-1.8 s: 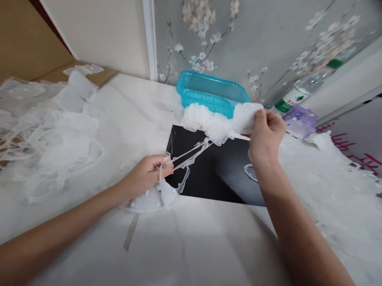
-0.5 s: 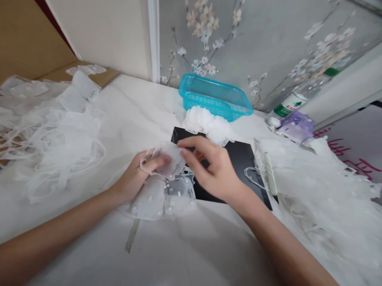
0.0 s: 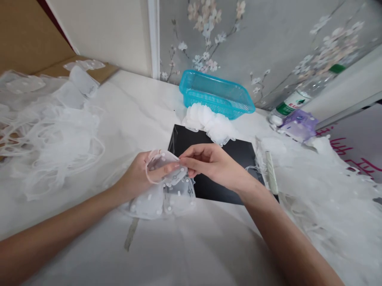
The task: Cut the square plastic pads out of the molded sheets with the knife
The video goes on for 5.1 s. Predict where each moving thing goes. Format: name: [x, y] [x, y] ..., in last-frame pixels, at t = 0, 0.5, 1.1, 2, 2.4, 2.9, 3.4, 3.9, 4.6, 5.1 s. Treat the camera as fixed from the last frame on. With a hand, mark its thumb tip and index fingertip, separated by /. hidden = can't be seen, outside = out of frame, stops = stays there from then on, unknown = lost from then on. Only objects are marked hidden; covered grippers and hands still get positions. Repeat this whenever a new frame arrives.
white-handled craft knife: [271, 173] [271, 173] [274, 179] [292, 136] [329, 126] [265, 125] [349, 95] [230, 145] [217, 162] [245, 169]
left hand: [177, 165]/[172, 167] [177, 160]/[168, 171] [181, 166]/[174, 153] [180, 168]/[178, 155] [181, 167]/[180, 156] [180, 170]/[179, 157] [184, 169]/[181, 156] [181, 171]/[182, 154] [179, 170]/[183, 153] [180, 175]/[181, 149]
right hand: [181, 160]/[181, 164] [185, 161]/[188, 166] [271, 167]/[270, 165] [288, 130]/[285, 136] [317, 103]/[319, 120] [255, 101]/[245, 118] [355, 89]/[333, 90] [190, 154]/[190, 160] [183, 162]/[180, 165] [206, 143]/[199, 140]

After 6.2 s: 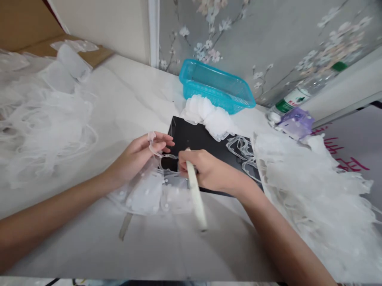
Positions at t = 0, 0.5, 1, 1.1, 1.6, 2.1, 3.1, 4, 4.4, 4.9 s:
white-handled craft knife: [195, 189] [241, 151] [197, 199] [196, 196] [193, 207] [198, 196] [222, 190] [233, 182] [259, 153] [215, 188]
partly stripped translucent molded sheet: [156, 191] [200, 166] [199, 167] [199, 166] [200, 168] [201, 165] [201, 168] [200, 168] [198, 168] [195, 166]
square translucent plastic pad: hidden [178, 170] [173, 170] [174, 170] [175, 171] [186, 157] [205, 151] [218, 155] [223, 149] [229, 142]
square translucent plastic pad: hidden [206, 171] [206, 165] [205, 165] [206, 166] [206, 168] [203, 173] [206, 177] [197, 173] [196, 170]
square translucent plastic pad: hidden [231, 172] [232, 171] [232, 170] [232, 172] [233, 171] hidden [223, 180] [225, 179] hidden
left hand: [168, 140]/[172, 142] [171, 154]/[163, 149] [174, 190]/[177, 153] [175, 189]/[177, 152] [175, 189]/[179, 154] [184, 174]/[164, 178] [184, 181]/[179, 178] [177, 160]/[173, 178] [173, 155]/[172, 165] [171, 148]/[172, 150]
right hand: [186, 176]/[190, 173] [228, 142]/[235, 139] [181, 186]/[179, 182] [182, 184]/[179, 184] [179, 187]/[177, 188] [196, 166]/[193, 164] [221, 151]/[218, 153] [232, 147]/[227, 149] [260, 136]/[258, 136] [203, 164]/[204, 162]

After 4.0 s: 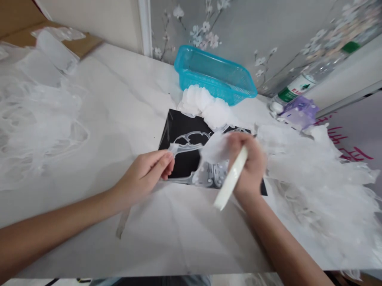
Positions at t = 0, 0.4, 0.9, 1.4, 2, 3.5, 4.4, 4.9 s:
white-handled craft knife: [233, 176] [260, 146] [214, 183] [213, 173] [257, 159] [220, 183] [246, 163] [213, 182]
partly stripped translucent molded sheet: [197, 163] [196, 163] [192, 161] [189, 161] [202, 159] [191, 158] [195, 157] [187, 157]
square translucent plastic pad: [216, 149] [221, 143] [228, 135] stops
square translucent plastic pad: [204, 172] [194, 169] [193, 165] [185, 154] [231, 138] [192, 155] stops
square translucent plastic pad: [222, 175] [224, 174] hidden hidden [209, 167] hidden [209, 164] [207, 162]
left hand: [172, 156]/[169, 175] [169, 150]/[168, 161] [166, 143]/[167, 145] [185, 173]/[185, 173] [178, 170]/[172, 177] [180, 159]/[176, 173] [180, 160]/[181, 172] [184, 171]/[185, 162]
right hand: [231, 140]/[226, 142] [261, 127]/[259, 127] [201, 158]/[202, 156] [199, 158]/[200, 145] [250, 132]/[245, 134] [207, 153]/[217, 158] [238, 139]/[240, 143] [210, 169]/[200, 158]

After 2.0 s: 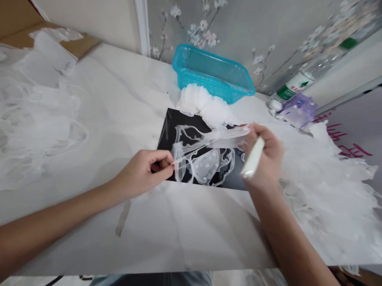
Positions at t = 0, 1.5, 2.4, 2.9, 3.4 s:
white-handled craft knife: [254, 156] [217, 181] [243, 161] [210, 179] [232, 159]
partly stripped translucent molded sheet: [200, 157] [189, 157] [193, 156] [185, 156] [185, 157]
square translucent plastic pad: [228, 137] [190, 153] [190, 153] [188, 154] [175, 146]
left hand: [176, 168]/[170, 176] [177, 158]/[174, 171] [178, 159]/[179, 171] [182, 169]/[184, 161] [170, 149]/[163, 141]
right hand: [247, 130]/[242, 132] [204, 151]/[215, 156] [234, 137]/[237, 141] [207, 167]/[197, 156] [248, 155]/[239, 150]

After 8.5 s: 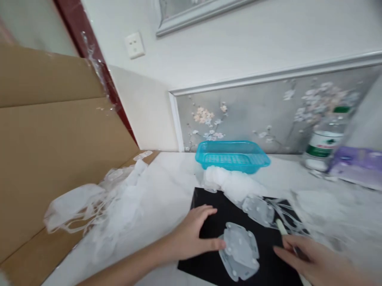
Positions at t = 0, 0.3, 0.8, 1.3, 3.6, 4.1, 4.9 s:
white-handled craft knife: hidden [328, 259] outside [343, 193] [362, 231] [285, 223] [364, 232]
large translucent molded sheet of pads: hidden hidden hidden hidden [217, 232] [224, 241] [228, 239]
square translucent plastic pad: [240, 249] [242, 248] [237, 209] [231, 202] hidden hidden hidden
square translucent plastic pad: [241, 257] [252, 256] [248, 216] [243, 208] hidden hidden hidden
left hand: [227, 239]/[220, 204] [255, 284]/[250, 244] [260, 208]/[252, 189] [257, 202]/[252, 191] [186, 243]/[191, 219] [189, 225]/[186, 217] unknown

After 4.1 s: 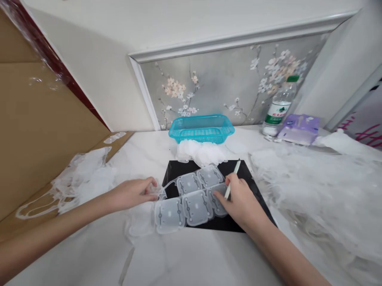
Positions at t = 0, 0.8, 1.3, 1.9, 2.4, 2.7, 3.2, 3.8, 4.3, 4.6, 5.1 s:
white-handled craft knife: [233, 178] [275, 172] [237, 177] [289, 174] [244, 165] [218, 161] [208, 178] [206, 186] [208, 188] [208, 188] [219, 184]
large translucent molded sheet of pads: [188, 200] [191, 198] [193, 197] [221, 201] [219, 199] [217, 197] stops
right hand: [221, 190]/[227, 188] [260, 175]/[267, 177] [232, 186]/[233, 185] [276, 184]/[285, 181] unknown

